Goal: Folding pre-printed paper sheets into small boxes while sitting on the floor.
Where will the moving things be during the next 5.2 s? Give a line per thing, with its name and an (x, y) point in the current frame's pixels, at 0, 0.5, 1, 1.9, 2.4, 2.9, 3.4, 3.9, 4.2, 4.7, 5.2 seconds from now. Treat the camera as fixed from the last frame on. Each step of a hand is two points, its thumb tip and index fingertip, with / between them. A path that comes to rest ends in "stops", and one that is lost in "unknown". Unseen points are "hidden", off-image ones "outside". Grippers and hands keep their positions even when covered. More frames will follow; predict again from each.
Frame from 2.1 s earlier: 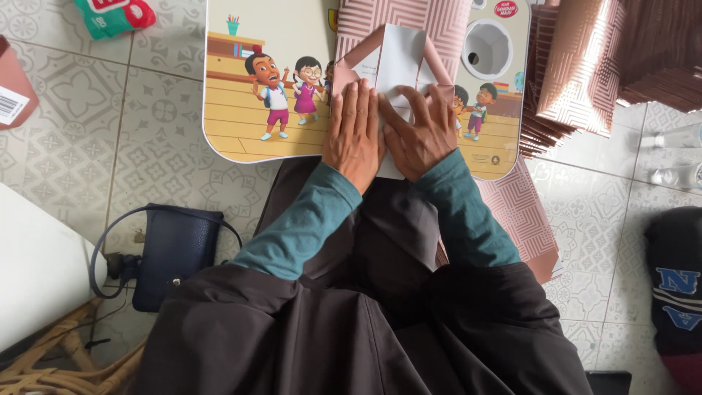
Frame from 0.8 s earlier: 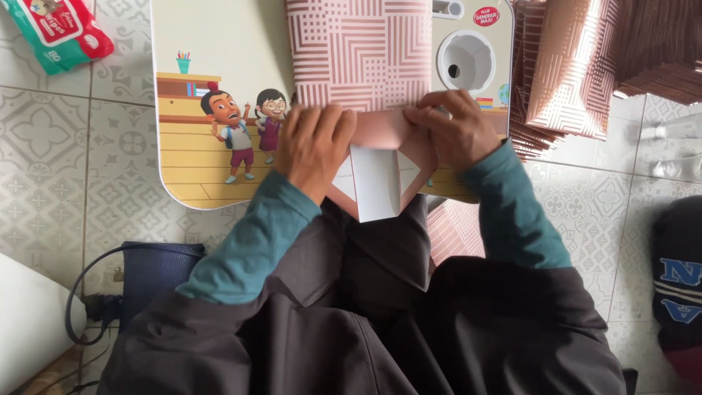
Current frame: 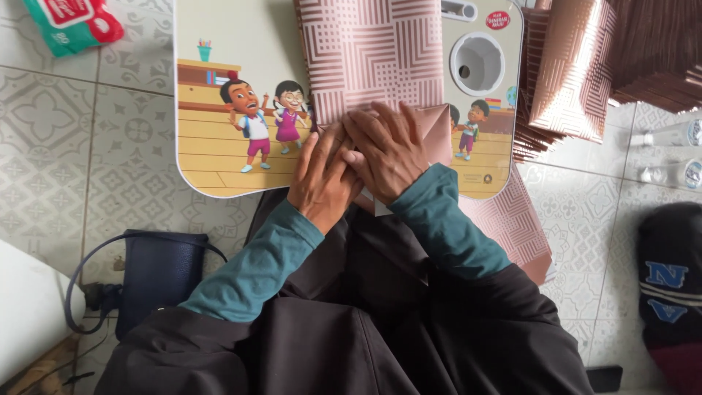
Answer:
rose-gold patterned folded paper box: (375, 70) (380, 69) (379, 72) (377, 74) (381, 69) (382, 64) (380, 56) (374, 52) (380, 59) (382, 59) (391, 69)
left hand: (372, 169)/(361, 145) (374, 209)/(379, 144) (354, 174)/(366, 159) (369, 143)/(380, 131) (372, 136)/(377, 127) (397, 140)/(404, 130) (390, 142)/(406, 127) (391, 138)/(407, 125) (398, 133)/(406, 133) (395, 131)/(415, 122) (351, 157)/(362, 137)
right hand: (345, 156)/(344, 118) (441, 125)/(436, 104) (421, 205)/(430, 132) (418, 148)/(431, 142) (344, 195)/(342, 177) (335, 205)/(338, 185) (369, 189)/(367, 172) (440, 178)/(439, 154) (423, 177)/(432, 148) (428, 172)/(435, 145) (440, 172)/(444, 144)

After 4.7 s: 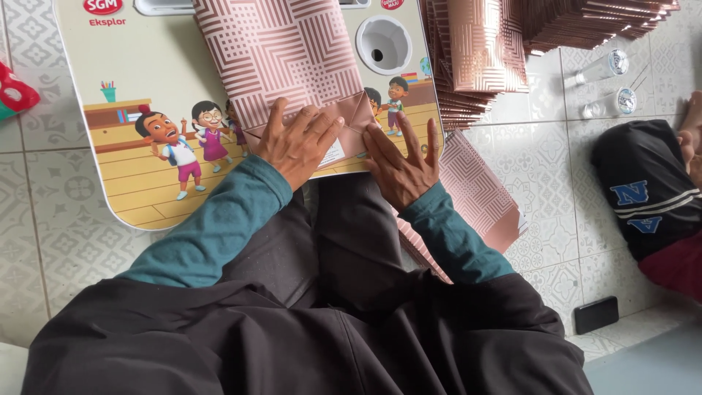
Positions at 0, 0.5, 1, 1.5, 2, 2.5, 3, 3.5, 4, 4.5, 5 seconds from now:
rose-gold patterned folded paper box: (287, 66) (297, 85) (302, 92) (303, 83) (334, 127) (394, 126) (429, 87) (658, 30) (524, 17) (514, 19) (538, 27)
left hand: (323, 130)/(338, 118) (284, 164)/(288, 144) (297, 141)/(291, 125) (368, 165)/(349, 109) (351, 152)/(343, 138) (299, 196)/(292, 180) (300, 159)/(310, 169) (522, 65)/(528, 5) (465, 81)/(462, 50) (459, 89)/(457, 60) (476, 89)/(478, 55)
right hand: (363, 160)/(362, 133) (377, 158)/(373, 131) (355, 177)/(370, 132) (363, 169)/(391, 125) (384, 166)/(397, 116) (385, 169)/(384, 157) (417, 152)/(417, 145) (619, 56)/(659, 30) (522, 68)/(538, 49) (500, 80)/(516, 65) (523, 80)/(540, 68)

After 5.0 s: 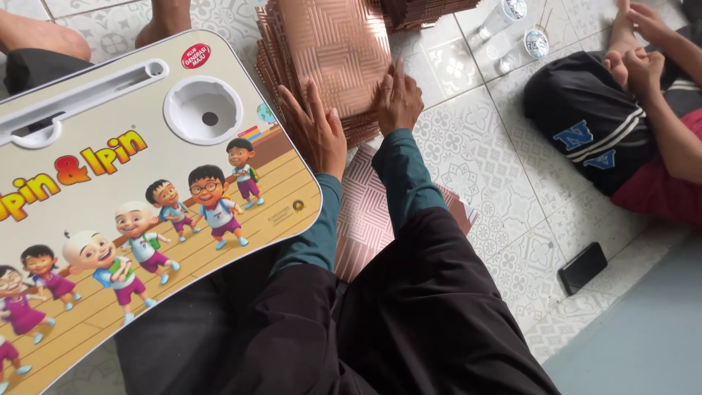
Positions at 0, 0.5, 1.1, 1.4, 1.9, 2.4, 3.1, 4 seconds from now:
rose-gold patterned folded paper box: (336, 46) (314, 148) stops
rose-gold patterned flat paper sheet: (371, 214) (376, 229) (374, 227) (379, 230) (381, 233) (389, 229) (432, 254) (411, 279)
left hand: (335, 110)/(312, 81) (338, 243)/(330, 214) (326, 245)/(320, 219) (325, 240)/(323, 224) (322, 240)/(321, 220) (332, 240)/(331, 222) (359, 258)/(353, 261) (355, 239)/(354, 235)
right hand: (387, 79)/(400, 61) (401, 242)/(431, 228) (415, 263)/(435, 261) (418, 266)/(439, 263) (439, 267)/(443, 267) (448, 263)/(451, 261) (544, 284)/(539, 282) (414, 285)/(420, 276)

